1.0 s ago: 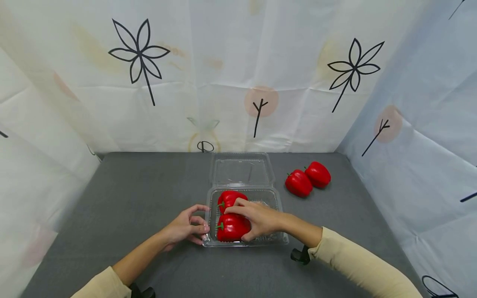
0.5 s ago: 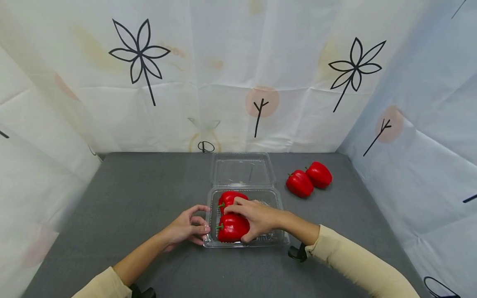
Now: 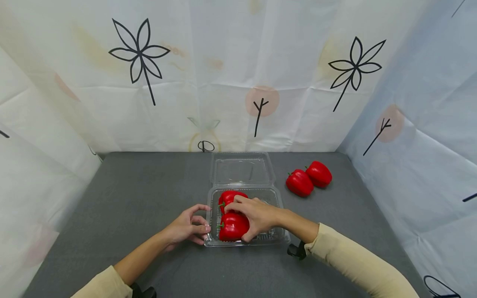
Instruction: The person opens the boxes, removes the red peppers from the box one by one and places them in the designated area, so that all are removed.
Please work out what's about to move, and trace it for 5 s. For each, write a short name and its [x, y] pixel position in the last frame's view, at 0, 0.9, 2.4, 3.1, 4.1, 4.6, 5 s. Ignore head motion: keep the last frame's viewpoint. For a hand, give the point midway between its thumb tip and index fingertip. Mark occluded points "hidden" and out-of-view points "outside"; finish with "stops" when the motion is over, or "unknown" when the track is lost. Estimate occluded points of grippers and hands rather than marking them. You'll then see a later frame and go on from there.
red bell pepper: [235, 227] [236, 226] [281, 198] [302, 201] [303, 205] stops
right hand: [232, 227] [233, 225] [282, 197] [304, 199] [306, 203] [289, 197] [259, 201]

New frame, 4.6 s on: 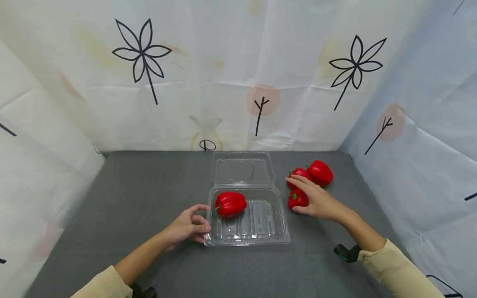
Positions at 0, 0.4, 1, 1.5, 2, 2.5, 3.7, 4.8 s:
red bell pepper: [231, 204] [231, 204] [231, 204] [230, 204] [229, 207] [230, 207] [274, 182] [326, 181]
right hand: [289, 195] [260, 199] [235, 203] [229, 204] [226, 207] [227, 207] [274, 183] [327, 180]

